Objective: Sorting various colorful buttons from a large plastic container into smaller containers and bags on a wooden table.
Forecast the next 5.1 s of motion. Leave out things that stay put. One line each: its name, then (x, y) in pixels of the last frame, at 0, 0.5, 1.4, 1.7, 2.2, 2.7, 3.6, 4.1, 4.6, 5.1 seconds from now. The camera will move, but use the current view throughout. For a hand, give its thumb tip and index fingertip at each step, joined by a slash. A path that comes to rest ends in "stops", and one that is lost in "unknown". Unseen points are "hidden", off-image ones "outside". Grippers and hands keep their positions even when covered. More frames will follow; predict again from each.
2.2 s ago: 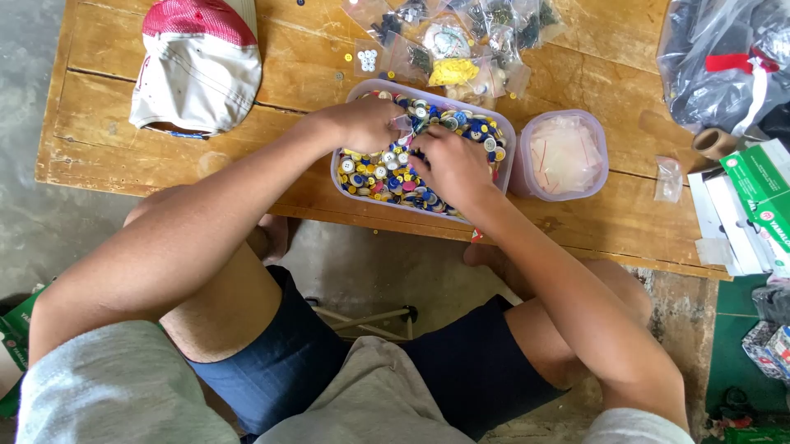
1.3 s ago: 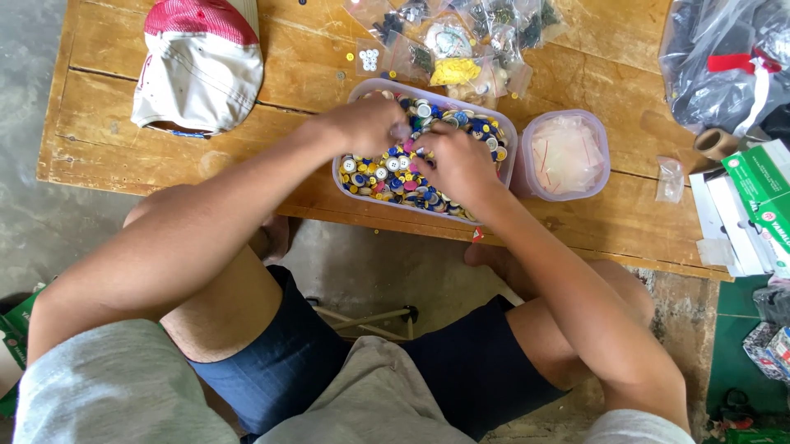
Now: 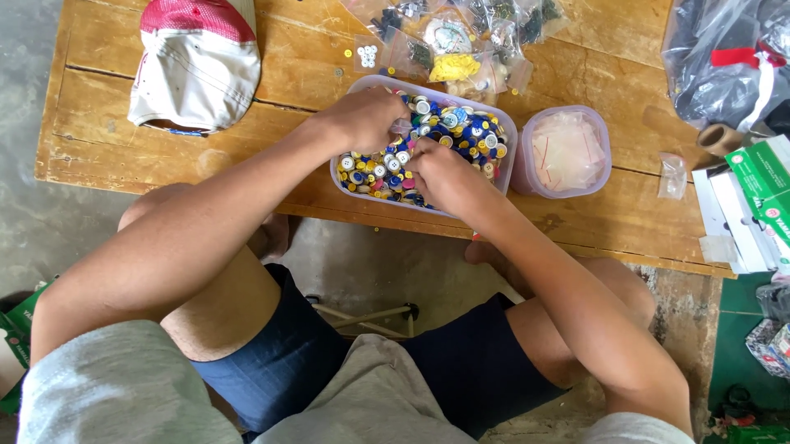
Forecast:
small clear zip bag of yellow buttons: (400, 127) (398, 128) (406, 94) (405, 91) (413, 94) (416, 109) (412, 112) (425, 125) (428, 121) (427, 114)
small bunch of yellow buttons: hidden hidden (433, 115) (434, 115) (438, 113) (443, 124) (471, 121) (461, 115) (443, 116) hidden
left hand: (395, 136)/(399, 129) (393, 141)/(398, 138) (432, 121)/(433, 111) (434, 117)/(435, 109) (437, 111)/(448, 105) (443, 124)/(459, 113) (423, 140)/(423, 114) (439, 160)/(447, 108) (446, 145)/(445, 104) (440, 137)/(457, 96)
right hand: (415, 175)/(409, 176) (407, 178)/(405, 173) (438, 119)/(434, 108) (439, 115)/(434, 106) (437, 122)/(433, 112) (458, 108)/(440, 106) (475, 107)/(452, 109) (461, 120)/(450, 91) (460, 125)/(448, 92) (432, 122)/(447, 114)

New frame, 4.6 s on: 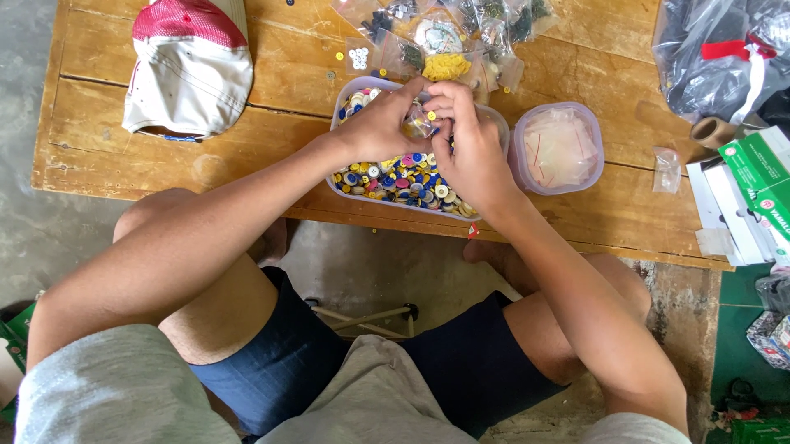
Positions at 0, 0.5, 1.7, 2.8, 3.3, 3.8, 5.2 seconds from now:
small clear zip bag of yellow buttons: (417, 122) (416, 114) (399, 57) (409, 61) (405, 60) (402, 69) (398, 98)
handful of yellow and mixed buttons: hidden hidden hidden hidden hidden (410, 136) (437, 105)
left hand: (436, 145)/(434, 105) (430, 138)/(445, 96) (422, 92)/(411, 53) (428, 83)/(393, 30) (422, 78)/(388, 29) (413, 99)/(420, 80) (409, 118)/(409, 102)
right hand: (448, 125)/(434, 92) (420, 122)/(435, 114) (380, 170)/(374, 149) (404, 144)/(394, 138) (413, 149)/(380, 143) (422, 142)/(400, 116) (450, 100)/(437, 90)

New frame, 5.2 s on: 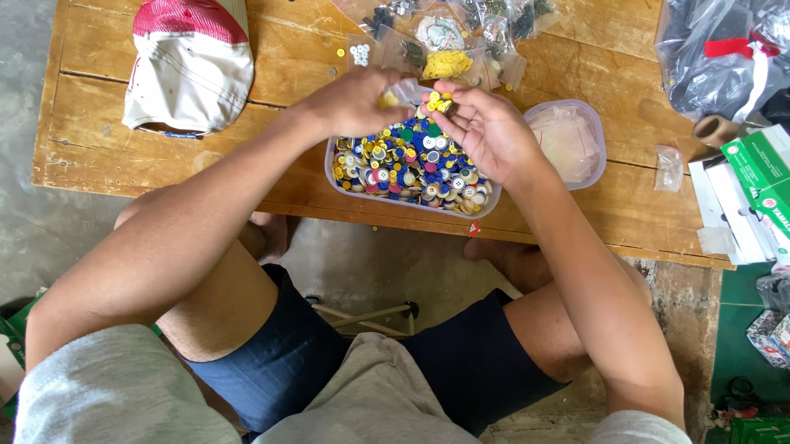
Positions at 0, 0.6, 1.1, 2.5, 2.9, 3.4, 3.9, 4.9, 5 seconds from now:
small clear zip bag of yellow buttons: (400, 95) (413, 115) (411, 113) (414, 94) (409, 90) (411, 91) (405, 80) (414, 106) (415, 105)
left hand: (411, 115)/(411, 99) (435, 139)/(424, 134) (441, 139)/(415, 130) (439, 108)/(451, 87) (439, 104)/(443, 95) (437, 101)/(439, 95) (427, 88)/(434, 79) (441, 126)/(445, 115) (441, 124)/(446, 112)
right hand: (453, 97)/(439, 87) (435, 103)/(430, 90) (432, 103)/(427, 89) (456, 91)/(449, 82) (448, 96)/(442, 89) (444, 97)/(439, 93) (446, 92)/(436, 88) stops

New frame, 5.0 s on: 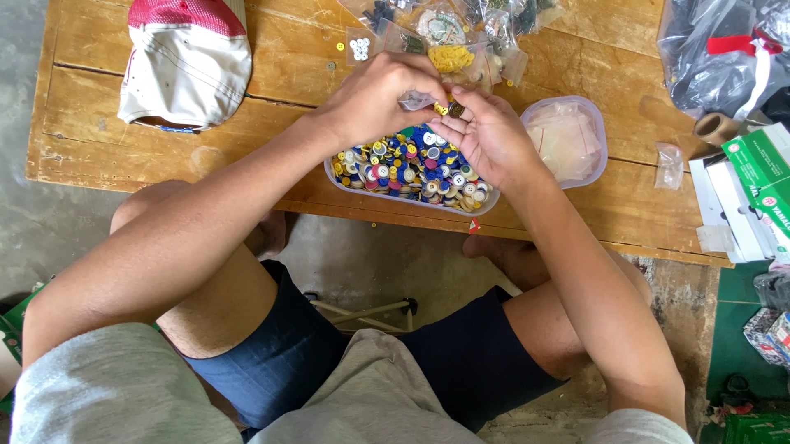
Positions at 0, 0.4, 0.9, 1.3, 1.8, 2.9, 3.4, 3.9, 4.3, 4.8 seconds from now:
small clear zip bag of yellow buttons: (416, 100) (417, 99) (411, 100) (416, 109) (416, 91) (403, 86) (419, 124) stops
left hand: (442, 120)/(447, 108) (437, 116)/(446, 105) (439, 123)/(437, 116) (436, 121)/(442, 118) (439, 102)/(447, 101) (436, 115)/(415, 95) (443, 160)/(442, 107) (444, 136)/(450, 111) (439, 143)/(443, 107) (435, 143)/(459, 55)
right hand: (452, 89)/(440, 85) (449, 90)/(438, 85) (461, 86)/(449, 82) (461, 89)/(445, 86) (456, 89)/(439, 93) (465, 104)/(441, 88) (448, 114)/(424, 95) (448, 114)/(427, 97) (436, 112)/(431, 99) (430, 110)/(433, 93)

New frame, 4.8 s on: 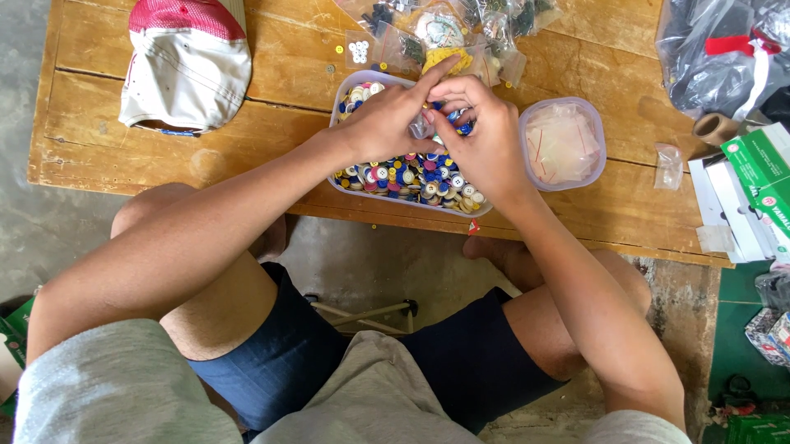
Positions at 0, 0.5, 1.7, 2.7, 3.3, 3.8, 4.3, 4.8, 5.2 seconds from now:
small clear zip bag of yellow buttons: (421, 125) (419, 126) (388, 142) (391, 132) (398, 136) (392, 120) (398, 97) (392, 80) (405, 107)
left hand: (434, 145)/(457, 57) (439, 150)/(457, 62) (374, 166)/(380, 143) (379, 152)/(384, 141) (388, 144)/(380, 139) (391, 137)/(397, 123) (404, 123)/(414, 111) (421, 108)/(409, 86) (423, 140)/(414, 115)
right hand: (429, 112)/(432, 95) (425, 114)/(432, 100) (413, 157)/(408, 146) (418, 140)/(410, 135) (412, 153)/(419, 155) (395, 153)/(395, 153) (414, 125)/(405, 123) (435, 97)/(423, 94) (422, 104)/(417, 98)

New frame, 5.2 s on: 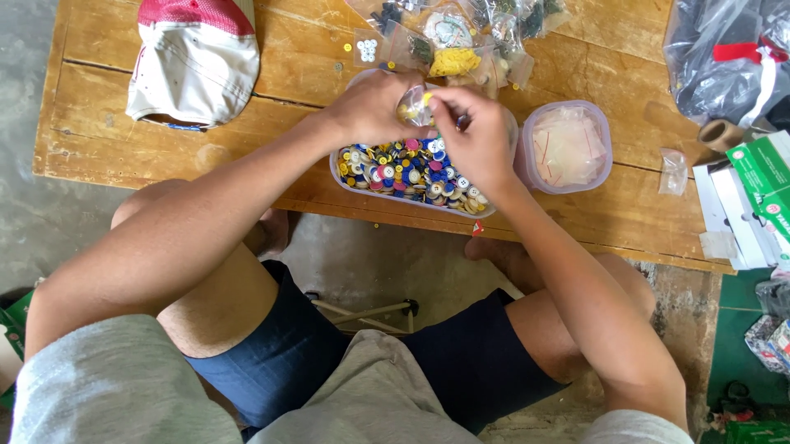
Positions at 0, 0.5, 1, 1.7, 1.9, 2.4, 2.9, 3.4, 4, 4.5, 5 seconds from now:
small clear zip bag of yellow buttons: (415, 106) (400, 102) (395, 131) (411, 146) (408, 147) (395, 152) (409, 141) (402, 139) (391, 138) stops
left hand: (432, 140)/(423, 114) (393, 121)/(407, 121) (381, 147)/(392, 128) (398, 166)/(401, 148) (392, 163)/(398, 147) (379, 165)/(385, 153) (392, 159)/(395, 146) (384, 155)/(393, 138) (374, 141)/(387, 145) (370, 132)/(382, 134) (376, 133)/(383, 135)
right hand: (433, 103)/(427, 97) (413, 144)/(404, 132) (421, 153)/(414, 147) (422, 160)/(421, 157) (424, 162)/(424, 156) (422, 168)/(421, 163) (414, 161)/(416, 153) (419, 172)/(405, 172) (405, 161)/(403, 168) (408, 153)/(397, 140) (388, 162)/(384, 149)

